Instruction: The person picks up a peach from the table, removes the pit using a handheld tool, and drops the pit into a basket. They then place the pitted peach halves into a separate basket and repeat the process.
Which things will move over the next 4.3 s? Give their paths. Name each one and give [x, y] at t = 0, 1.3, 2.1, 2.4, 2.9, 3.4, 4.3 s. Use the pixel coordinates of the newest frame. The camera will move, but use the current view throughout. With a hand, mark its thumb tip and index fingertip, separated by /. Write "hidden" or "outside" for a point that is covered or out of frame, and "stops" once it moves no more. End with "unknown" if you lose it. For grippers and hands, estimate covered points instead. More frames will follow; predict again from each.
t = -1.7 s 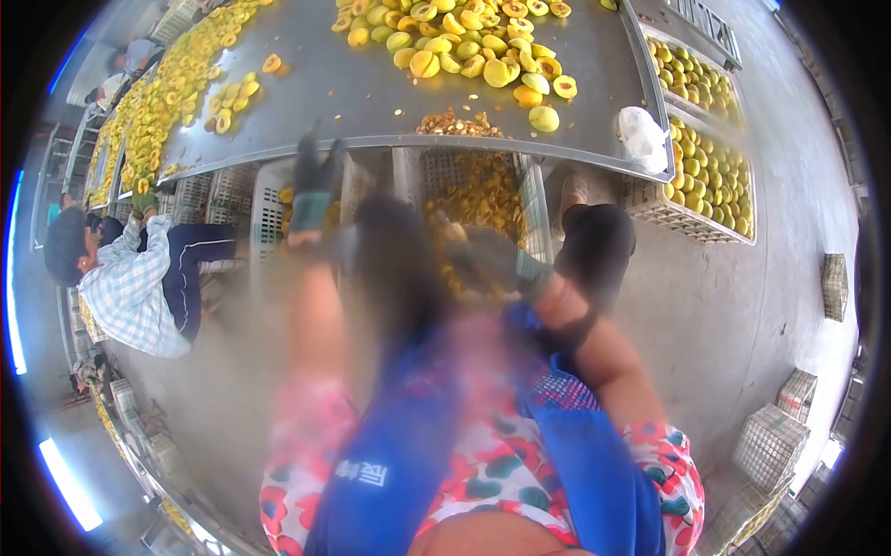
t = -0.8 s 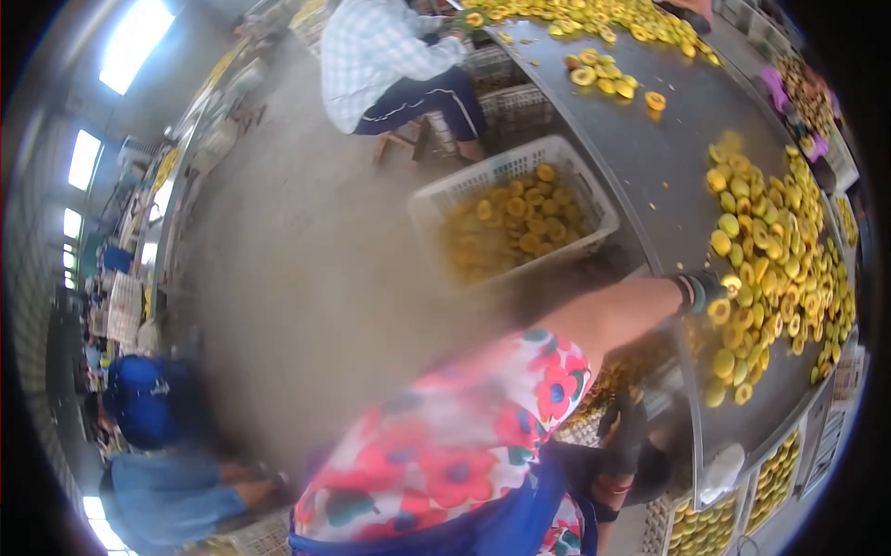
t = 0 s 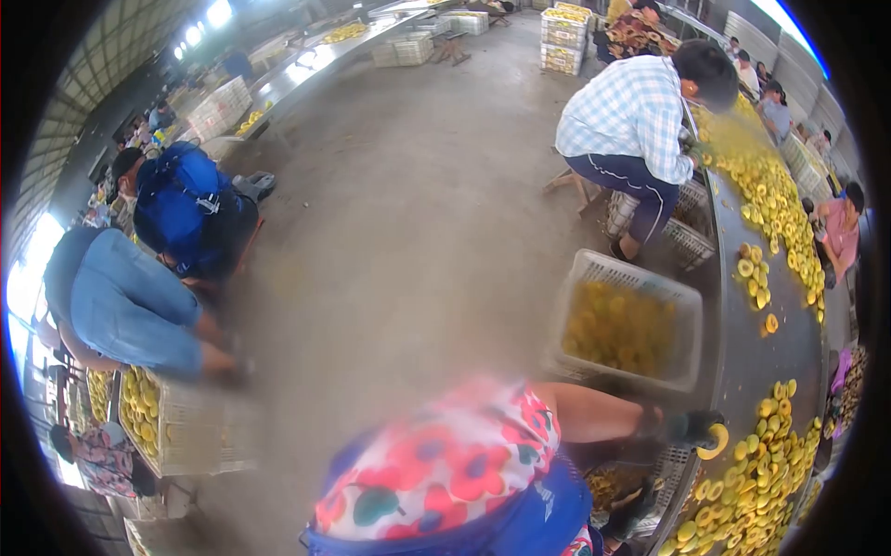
yellow peach half: [713, 441] [691, 502] [685, 529] [682, 528] [681, 526] [681, 521] [667, 525]
left hand: [703, 452]/[714, 444] [678, 491]/[698, 486] [689, 528]/[692, 526] [688, 528]/[689, 526] [686, 527]/[688, 524] [704, 507]/[687, 519] [685, 523]/[673, 527]
right hand: [646, 473]/[651, 467] [641, 527]/[646, 527] [653, 528]/[656, 524] [655, 529]/[654, 525] [654, 530]/[651, 526] [655, 514]/[652, 510] [647, 520]/[641, 516]

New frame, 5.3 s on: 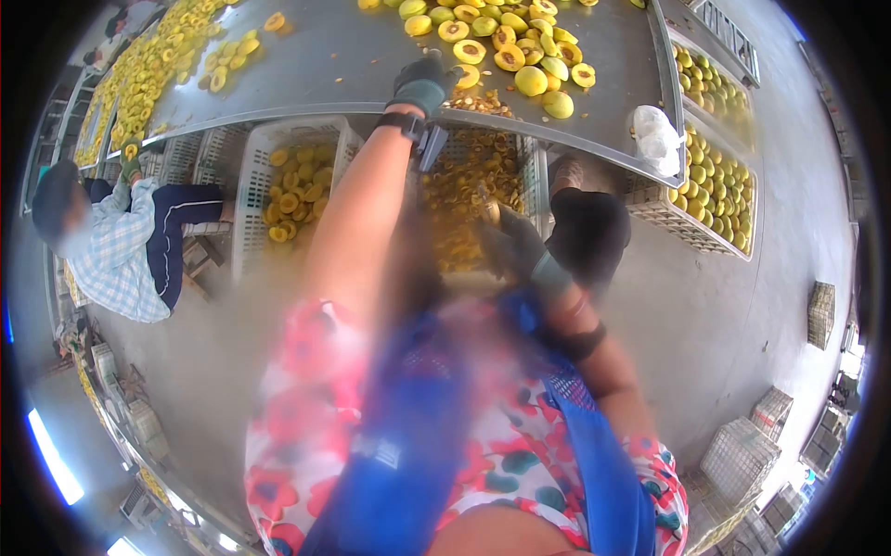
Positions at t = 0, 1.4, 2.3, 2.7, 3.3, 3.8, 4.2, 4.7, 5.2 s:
wooden-handled pitting tool: [491, 213] [501, 209] [485, 243] [477, 225] [500, 204] [523, 181] [526, 181] [516, 211] [503, 216]
yellow peach half: [465, 76] [502, 178] [498, 207] [343, 151] hidden hidden hidden hidden hidden
yellow peach half: [469, 51] [469, 51] [469, 51] [469, 51] [469, 51] [501, 64] [494, 141] [506, 173] [501, 180]
left hand: [457, 71]/[437, 59] [478, 155]/[505, 150] [479, 163]/[517, 195] [332, 147]/[321, 125] [471, 52]/[459, 28] [509, 66]/[490, 52] [496, 136]/[503, 117] [476, 156]/[502, 146] [487, 171]/[500, 148]
right hand: [476, 228]/[476, 228] [485, 228]/[482, 216] [473, 261]/[468, 256] [471, 246]/[470, 244] [488, 225]/[490, 219] [507, 195]/[508, 191] [504, 203]/[508, 188] [492, 234]/[484, 218] [482, 230]/[479, 232]

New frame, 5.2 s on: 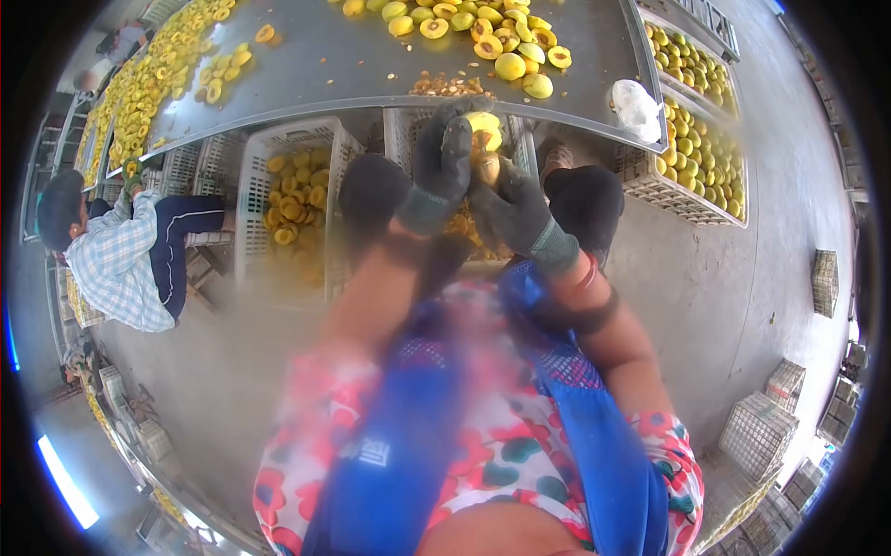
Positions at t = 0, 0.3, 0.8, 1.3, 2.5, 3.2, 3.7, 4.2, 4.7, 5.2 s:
wooden-handled pitting tool: [487, 167] [487, 173] [488, 189] [471, 180] [518, 144] [499, 171] [492, 186] [466, 196] [481, 179] [532, 169]
yellow peach half: hidden hidden hidden hidden [494, 91] [487, 135] [484, 142] [325, 145] hidden hidden
left hand: [468, 124]/[479, 109] [475, 132]/[490, 109] [467, 129]/[488, 127] [261, 135]/[244, 133] [479, 73]/[495, 72] [468, 134]/[474, 121] [474, 137]/[481, 123] [313, 144]/[307, 132] [394, 93]/[377, 69] [492, 55]/[494, 34]
right hand: [470, 181]/[467, 185] [473, 187]/[470, 193] [479, 200]/[474, 209] [463, 200]/[470, 208] [500, 166]/[501, 155] [480, 187]/[480, 171] [481, 199]/[477, 207] [457, 216]/[455, 219] [469, 196]/[469, 195] [517, 177]/[519, 177]

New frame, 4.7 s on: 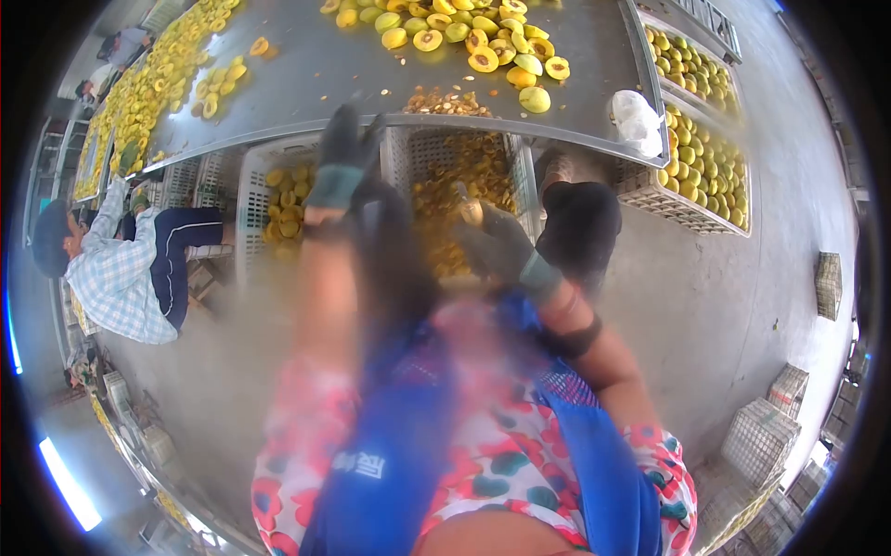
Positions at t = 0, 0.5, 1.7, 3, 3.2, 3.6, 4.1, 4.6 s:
wooden-handled pitting tool: [471, 210] [524, 197] [500, 201] [476, 217] [475, 221] [470, 234] [456, 254] [473, 217]
yellow peach half: [483, 60] [491, 65] [481, 167] [472, 181] [471, 185] [468, 194] [456, 205] hidden
left hand: [382, 117]/[364, 92] [486, 68]/[489, 46] [473, 150]/[487, 144] [448, 157]/[480, 162] [432, 138]/[487, 170] [427, 155]/[486, 179] [442, 179]/[474, 194] [333, 139]/[317, 120]
right hand: [458, 228]/[459, 226] [509, 206]/[511, 205] [482, 222]/[485, 203] [461, 239]/[456, 227] [468, 240]/[459, 240] [456, 253]/[453, 254] [451, 272]/[447, 273] [465, 238]/[470, 230]

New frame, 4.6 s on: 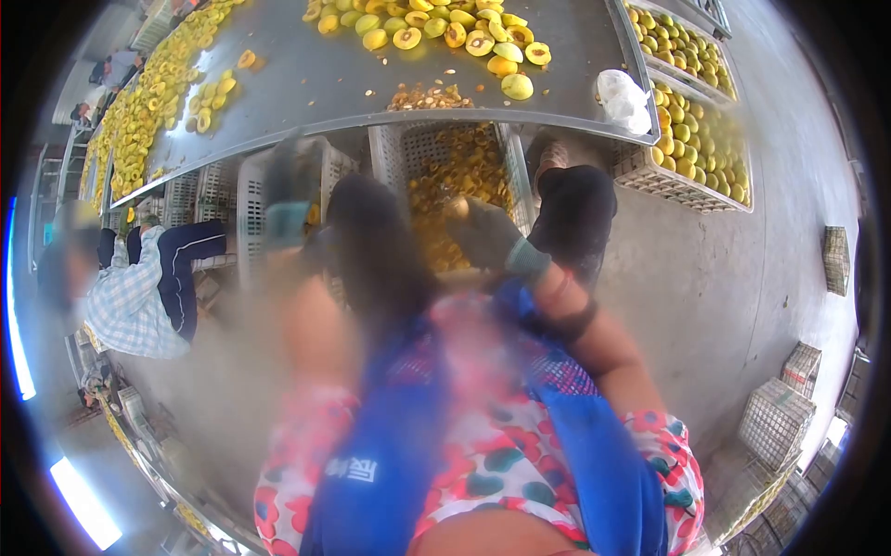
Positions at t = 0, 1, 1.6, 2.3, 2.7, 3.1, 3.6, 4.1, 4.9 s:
wooden-handled pitting tool: [457, 207] [506, 183] [489, 159] [500, 168] [507, 163] [450, 204] [451, 200] [444, 197] [438, 204]
yellow peach half: hidden [467, 108] [451, 178] [432, 170] [447, 170] [401, 161] [420, 171] stops
left hand: [314, 143]/[298, 127] [472, 135]/[472, 73] [458, 213]/[459, 144] [442, 204]/[426, 148] [447, 197]/[437, 149] [414, 169]/[393, 136] [415, 174]/[410, 152] stops
right hand: [449, 229]/[455, 220] [488, 203]/[489, 201] [459, 191]/[471, 160] [477, 199]/[476, 179] [476, 182]/[486, 162] [434, 228]/[435, 212] [435, 219]/[428, 204] [432, 218]/[429, 202] [422, 223]/[416, 219]

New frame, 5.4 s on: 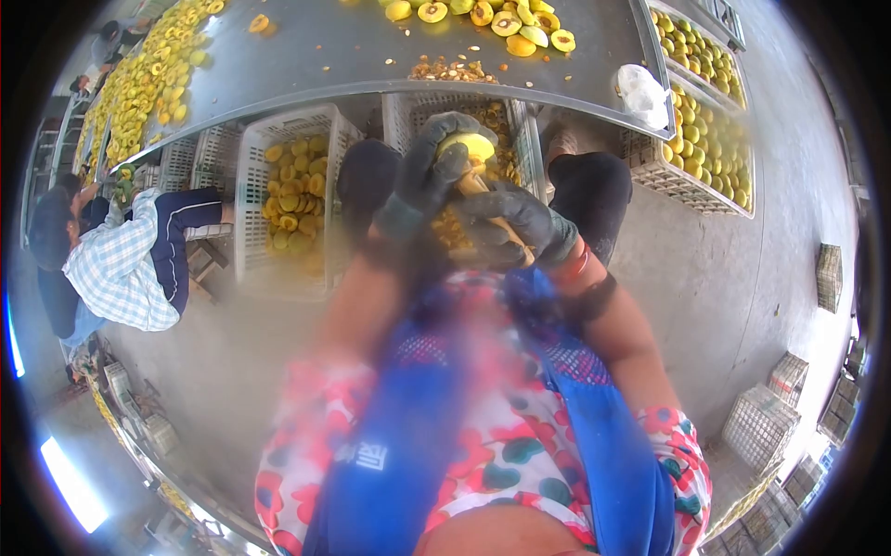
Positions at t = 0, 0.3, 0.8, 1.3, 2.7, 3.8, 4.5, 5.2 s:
wooden-handled pitting tool: [477, 192] [465, 190] [480, 160] [582, 38] [496, 61] [465, 159] [468, 166] [469, 186]
yellow peach half: [466, 147] [449, 133] hidden hidden hidden hidden hidden hidden
yellow peach half: hidden hidden hidden hidden [442, 70] [427, 135] [441, 133] [448, 143]
left hand: [459, 149]/[470, 127] [441, 126]/[457, 119] [259, 164]/[237, 160] [481, 33]/[477, 8] [459, 77]/[454, 60] [405, 122]/[435, 108] [436, 119]/[438, 107] [441, 128]/[455, 118]
right hand: [470, 202]/[474, 212] [456, 207]/[457, 214] [469, 177]/[468, 176] [573, 46]/[581, 35] [473, 72]/[477, 44] [460, 183]/[471, 158] [454, 184]/[450, 176] [459, 210]/[454, 214]

